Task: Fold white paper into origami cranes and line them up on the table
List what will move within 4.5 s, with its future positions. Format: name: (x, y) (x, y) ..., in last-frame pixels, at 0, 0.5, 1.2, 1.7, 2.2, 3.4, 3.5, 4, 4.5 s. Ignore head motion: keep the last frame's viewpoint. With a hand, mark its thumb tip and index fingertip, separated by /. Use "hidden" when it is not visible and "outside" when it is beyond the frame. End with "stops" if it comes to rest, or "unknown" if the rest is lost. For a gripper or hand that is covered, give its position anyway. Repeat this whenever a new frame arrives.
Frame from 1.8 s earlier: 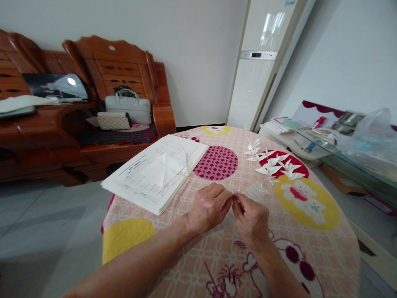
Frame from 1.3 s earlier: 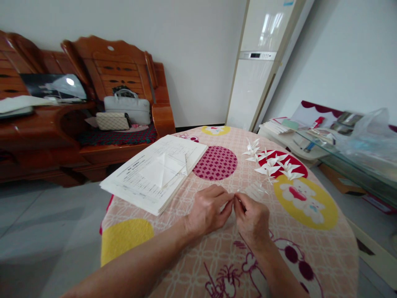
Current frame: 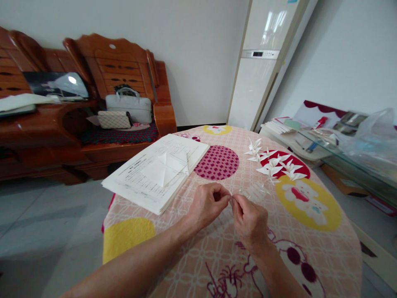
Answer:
white origami crane: hidden hidden (229, 192) (231, 193) (225, 187) (239, 192) (253, 186) (299, 185) (281, 182)
left hand: (228, 197)/(229, 201) (227, 197)/(228, 201) (227, 193)/(222, 186) (229, 193)/(223, 187) (222, 186)/(220, 182) (226, 186)/(224, 183) (224, 185)/(222, 182) (225, 194)/(224, 193) (225, 195)/(225, 196)
right hand: (237, 200)/(232, 201) (235, 200)/(231, 205) (246, 193)/(241, 191) (248, 189)/(243, 193) (240, 193)/(238, 203) (249, 193)/(246, 193) (263, 188)/(260, 189) (305, 190)/(302, 189) (288, 186)/(285, 185)

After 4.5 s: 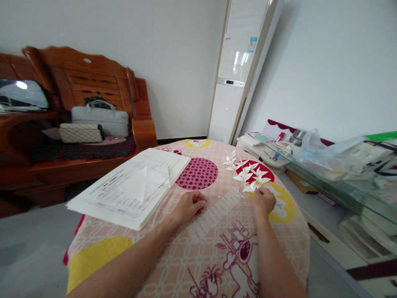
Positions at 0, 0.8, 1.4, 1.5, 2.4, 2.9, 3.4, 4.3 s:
left hand: (206, 203)/(206, 204) (206, 203)/(205, 205) (202, 201)/(201, 204) (201, 199)/(200, 204) (159, 187)/(157, 182) (155, 185)/(156, 185) stops
right hand: (258, 190)/(256, 190) (258, 190)/(257, 189) (225, 198)/(226, 206) (222, 197)/(223, 204) (222, 199)/(228, 208) stops

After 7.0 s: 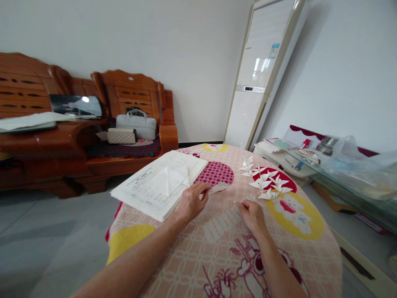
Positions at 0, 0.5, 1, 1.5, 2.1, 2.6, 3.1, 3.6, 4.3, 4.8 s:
square white paper sheet: (218, 188) (217, 188) (224, 203) (225, 202) (223, 206) (221, 208) (220, 208) (224, 212) stops
left hand: (206, 192)/(211, 191) (206, 192)/(211, 191) (212, 191)/(209, 190) (212, 192)/(210, 192) (217, 203)/(218, 196) (213, 202)/(216, 203) (215, 205)/(221, 201) (216, 214)/(216, 212) (209, 210)/(212, 207) (208, 210)/(211, 204)
right hand: (238, 203)/(243, 214) (237, 203)/(242, 214) (248, 195)/(241, 203) (241, 200)/(236, 199) (242, 201)/(239, 194) (241, 208)/(234, 200) (235, 216)/(230, 219) (232, 220)/(228, 214) (236, 216)/(234, 211) (237, 217)/(233, 212)

